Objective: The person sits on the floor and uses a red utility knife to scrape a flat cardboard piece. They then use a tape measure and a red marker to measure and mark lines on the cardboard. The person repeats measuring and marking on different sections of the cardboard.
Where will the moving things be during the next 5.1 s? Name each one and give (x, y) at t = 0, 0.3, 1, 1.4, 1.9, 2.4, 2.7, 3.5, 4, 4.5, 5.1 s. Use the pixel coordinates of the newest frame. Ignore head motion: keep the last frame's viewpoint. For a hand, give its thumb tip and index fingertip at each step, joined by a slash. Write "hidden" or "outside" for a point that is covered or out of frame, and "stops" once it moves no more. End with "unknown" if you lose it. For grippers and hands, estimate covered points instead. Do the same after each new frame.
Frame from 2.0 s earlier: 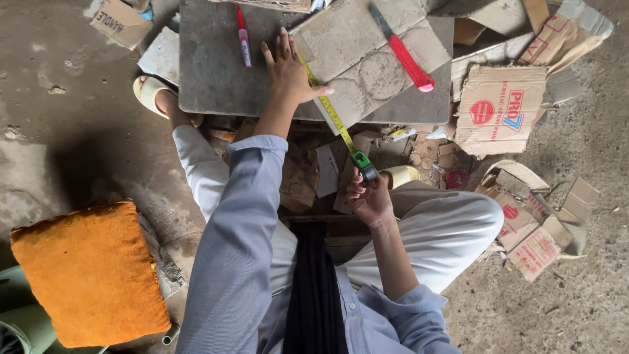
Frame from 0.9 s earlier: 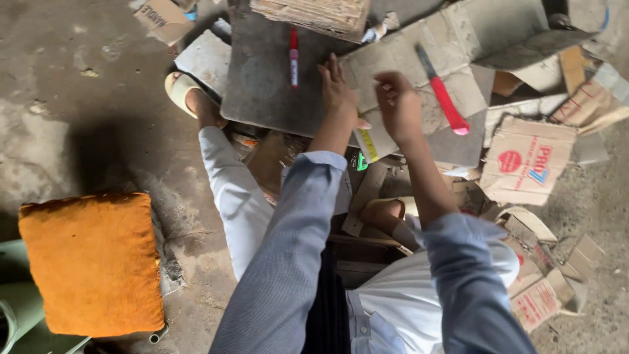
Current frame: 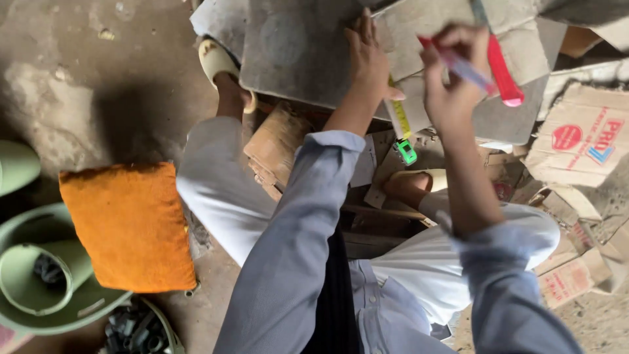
green and black tape measure: (405, 151) (393, 139) (396, 140) (401, 146) (396, 147) (447, 170) (458, 161) (460, 158) (455, 157) (438, 148) (437, 149)
red marker: (457, 65) (455, 130) (435, 127) (443, 131) (401, 163) (449, 188) (460, 176) (456, 166) (455, 166) (471, 166) (465, 126)
left hand: (401, 100)/(375, 36) (401, 100)/(370, 44) (398, 101)/(369, 34) (399, 101)/(370, 32) (403, 99)/(374, 30) (420, 64)/(400, 2) (435, 60)/outside (434, 50)/outside (442, 60)/(411, 11) (433, 82)/(406, 20) (430, 84)/(407, 15)
right hand: (430, 45)/(437, 44) (429, 116)/(439, 112) (408, 118)/(418, 123) (413, 123)/(421, 124) (398, 151)/(403, 145) (438, 173)/(453, 164) (452, 164)/(463, 156) (471, 170)/(458, 149) (453, 161)/(457, 151) (460, 149)/(462, 138) (445, 114)/(452, 117)

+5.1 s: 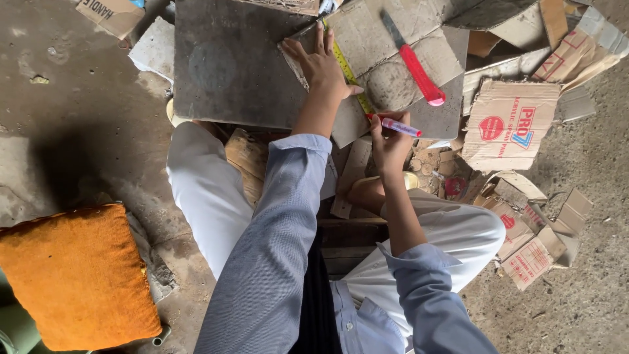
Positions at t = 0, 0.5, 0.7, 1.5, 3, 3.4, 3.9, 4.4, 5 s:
green and black tape measure: (380, 151) (379, 151) (377, 148) (406, 166) (445, 138) (440, 140) (439, 139) (415, 152) (412, 157)
red marker: (395, 126) (416, 161) (389, 174) (427, 181) (453, 150) (448, 152) (453, 149) (446, 99) (434, 100)
left hand: (362, 91)/(330, 30) (364, 90)/(331, 29) (364, 91)/(330, 32) (353, 90)/(321, 43) (368, 38)/outside (369, 35)/outside (398, 61)/(352, 34) (394, 67)/(350, 35) (394, 70)/(351, 38)
right hand: (375, 116)/(382, 119) (398, 146)/(401, 145) (378, 162)/(391, 158) (410, 168)/(424, 164) (433, 142)/(444, 131) (430, 142)/(442, 133) (431, 140)/(450, 129) (420, 87)/(427, 84) (408, 92)/(419, 97)

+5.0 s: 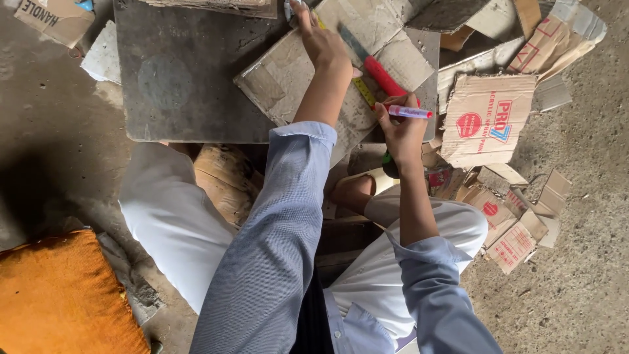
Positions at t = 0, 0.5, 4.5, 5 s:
red marker: (405, 111) (413, 118) (364, 154) (416, 167)
right hand: (377, 104)/(390, 107) (380, 107)/(392, 107) (343, 143)/(356, 141) (404, 152)/(415, 156)

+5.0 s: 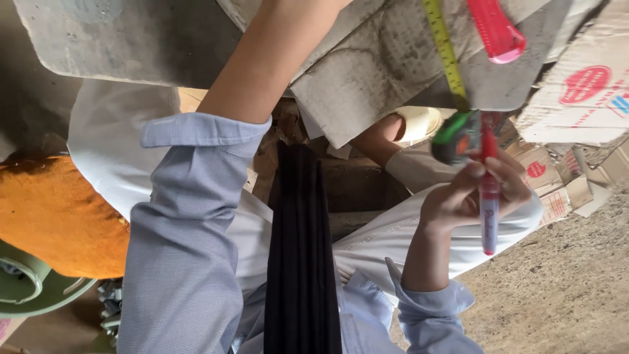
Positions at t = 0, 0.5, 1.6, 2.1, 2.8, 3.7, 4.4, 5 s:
green and black tape measure: hidden (466, 171) (508, 184) (518, 157) (518, 94) (549, 87) (553, 104) (475, 272)
red marker: (488, 187) (479, 187) (537, 200) (545, 170) (587, 154) (530, 74) (552, 139) (478, 300)
long flattened gray cardboard piece: (388, 44) (388, 44) (388, 44) (388, 44) (388, 44) (388, 44) (388, 44) outside
right hand: (476, 159)/(491, 165) (448, 169)/(486, 166) (494, 176)/(544, 162) (502, 154)/(543, 134) (605, 126)/(582, 87) (519, 42)/(519, 53) (538, 113)/(589, 91) (450, 262)/(525, 284)

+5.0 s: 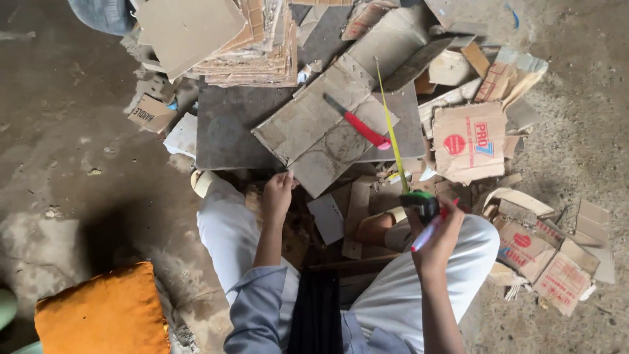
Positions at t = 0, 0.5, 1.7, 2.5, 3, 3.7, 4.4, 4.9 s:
green and black tape measure: (420, 206) (426, 210) (468, 232) (459, 232) (458, 235) (446, 230) (462, 235) (423, 208)
red marker: (433, 226) (428, 225) (475, 264) (470, 259) (470, 263) (458, 258) (472, 264) (423, 224)
red utility knife: (359, 124) (359, 124) (359, 124) (368, 136) (364, 131) (282, 126) stops
long flattened gray cardboard piece: (349, 103) (386, 115) (398, 108) (398, 108) (398, 108) (398, 108) (422, 75) (411, 105)
left hand: (293, 173)/(293, 178) (358, 197)/(350, 197) (403, 134)/(415, 117) (364, 131)/(359, 122) (361, 139)/(353, 125) (346, 117)/(329, 130) (364, 90)/(358, 104) (344, 137)/(340, 143)
right hand: (407, 209)/(441, 196) (409, 214)/(442, 200) (469, 233)/(493, 237) (459, 235)/(482, 236) (458, 238)/(482, 239) (446, 232)/(469, 232) (459, 239)/(484, 240) (409, 207)/(435, 198)

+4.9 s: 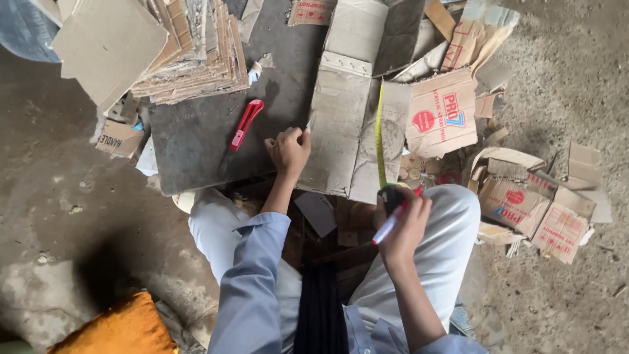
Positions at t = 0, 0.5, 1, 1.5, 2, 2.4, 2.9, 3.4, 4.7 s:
green and black tape measure: (393, 200) (364, 197) (363, 178) (357, 189) (361, 205) stops
red marker: (396, 216) (361, 209) (357, 192) (353, 205) (362, 224) stops
left hand: (306, 133)/(303, 141) (313, 132)/(332, 110) (329, 113)/(339, 93) (336, 129)/(380, 105) (337, 132)/(378, 110) (334, 132)/(377, 111) (331, 117)/(376, 112) (340, 120)/(378, 111) unknown
right hand: (379, 199)/(403, 187) (354, 200)/(365, 187) (363, 183)/(358, 170) (356, 200)/(353, 182) (351, 211)/(368, 209) (350, 212)/(365, 209) (351, 211)/(366, 207) (352, 210)/(367, 207) (355, 214)/(372, 206)

